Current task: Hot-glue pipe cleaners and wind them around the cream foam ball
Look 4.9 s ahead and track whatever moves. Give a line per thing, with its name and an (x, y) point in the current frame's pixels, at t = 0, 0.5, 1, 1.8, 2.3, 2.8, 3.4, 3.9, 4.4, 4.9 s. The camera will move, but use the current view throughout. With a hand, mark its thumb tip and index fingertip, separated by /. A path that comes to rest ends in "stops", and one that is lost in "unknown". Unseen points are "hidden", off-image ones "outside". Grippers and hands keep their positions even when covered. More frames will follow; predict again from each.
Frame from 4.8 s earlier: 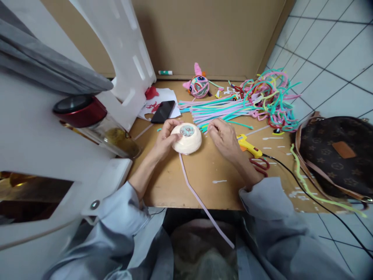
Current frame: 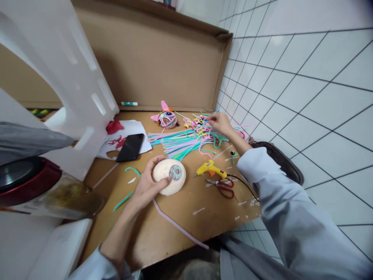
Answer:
pink pipe cleaner: hidden hidden hidden hidden hidden hidden hidden hidden (213, 126) (226, 89)
tangled bunch of colorful pipe cleaners: (213, 129) (222, 131) stops
right hand: (210, 122)/(205, 122) (179, 149)/(173, 148) (204, 139)/(197, 130) (175, 134)/(171, 134) (176, 138)/(172, 139) unknown

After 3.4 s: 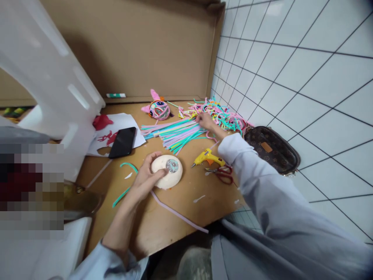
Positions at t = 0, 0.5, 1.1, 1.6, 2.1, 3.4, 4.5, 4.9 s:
pink pipe cleaner: hidden hidden (209, 115) (219, 68) (265, 195) (193, 223) (192, 214) (193, 212)
left hand: (169, 169)/(161, 155) (167, 168)/(161, 155) (167, 168)/(161, 154) (165, 169)/(160, 154) (164, 169)/(160, 154) (161, 166)/(155, 150) (164, 167)/(160, 156) (164, 162)/(163, 164)
right hand: (201, 124)/(196, 123) (211, 127)/(213, 126) (219, 102)/(221, 103) (250, 40)/(237, 50) (247, 97)/(239, 120) (178, 171)/(166, 167) (175, 171)/(163, 172) (176, 170)/(164, 168)

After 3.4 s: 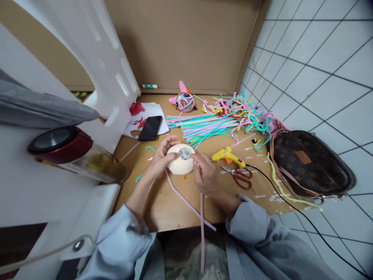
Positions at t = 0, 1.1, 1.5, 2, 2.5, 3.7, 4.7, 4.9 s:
pink pipe cleaner: (202, 216) (203, 208) (203, 206) (205, 205) (206, 205) (201, 201) (204, 202) (204, 203)
left hand: (180, 154)/(176, 139) (182, 156)/(181, 145) (183, 151)/(182, 153) (187, 160)/(187, 152) (184, 160)/(183, 149) (182, 154)/(184, 148) (183, 156)/(184, 153) (185, 156)/(183, 153)
right hand: (195, 163)/(185, 156) (192, 162)/(181, 160) (193, 161)/(182, 157) (194, 161)/(184, 156) (201, 156)/(198, 158) (196, 158)/(190, 154) (189, 161)/(188, 163) (188, 162)/(187, 163)

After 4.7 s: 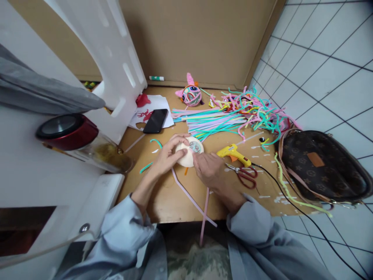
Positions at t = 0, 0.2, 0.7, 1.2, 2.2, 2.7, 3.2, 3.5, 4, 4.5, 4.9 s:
pink pipe cleaner: (207, 198) (207, 199) (212, 183) hidden hidden hidden hidden hidden hidden hidden hidden
lilac pipe cleaner: hidden hidden hidden hidden hidden hidden hidden hidden (204, 120) (201, 111) (224, 212)
left hand: (187, 151)/(188, 147) (190, 151)/(187, 148) (183, 149)/(183, 146) (184, 149)/(184, 146) (184, 148)/(183, 146) (184, 148)/(184, 146) (184, 148)/(185, 146) (184, 148)/(184, 146) (184, 147)/(184, 146) (184, 148)/(184, 145) (181, 145)/(184, 145)
right hand: (193, 156)/(192, 159) (193, 157)/(191, 158) (225, 123)/(222, 122) unknown

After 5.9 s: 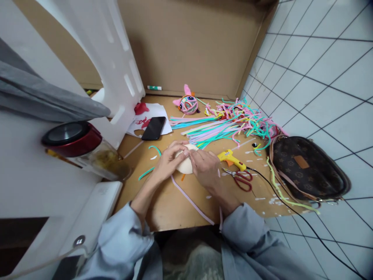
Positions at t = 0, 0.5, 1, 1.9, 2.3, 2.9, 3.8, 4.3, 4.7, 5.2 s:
lilac pipe cleaner: (219, 196) (220, 200) (223, 200) (217, 200) (209, 205) (220, 192) stops
tangled bunch of colorful pipe cleaners: (251, 119) (251, 119) (251, 119) (251, 119) (251, 119) (251, 119) (251, 119) (237, 116) (241, 111) (248, 103)
left hand: (190, 152)/(189, 154) (189, 153)/(188, 156) (189, 153)/(186, 155) (183, 151)/(184, 147) (180, 150)/(181, 146) (180, 150)/(181, 145) (183, 152)/(182, 150) (179, 151)/(179, 149) stops
right hand: (191, 154)/(189, 159) (191, 153)/(186, 157) (198, 154)/(194, 158) (205, 152)/(201, 153) (208, 163)/(208, 165) (210, 157)/(209, 149) (241, 112)/(254, 104) (237, 116)/(240, 114) unknown

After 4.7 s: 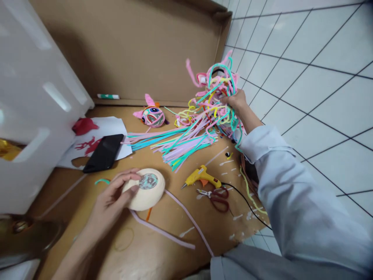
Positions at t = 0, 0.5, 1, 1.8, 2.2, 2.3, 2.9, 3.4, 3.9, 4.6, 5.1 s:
tangled bunch of colorful pipe cleaners: (211, 121) (215, 115) (209, 124) (209, 124) (213, 131) (211, 130) (208, 131) (210, 135) (211, 135) (214, 132) (211, 141)
bundle of straight pastel pipe cleaners: (180, 144) (180, 144) (174, 146) (161, 151) stops
left hand: (138, 186)/(138, 181) (138, 185)/(138, 181) (137, 185)/(140, 181) (143, 190)/(148, 184) (144, 189)/(148, 183) (143, 188)/(147, 183) (144, 188)/(148, 182) (145, 190)/(149, 183) (144, 189)/(148, 183) (143, 189)/(146, 183) (143, 188)/(147, 180)

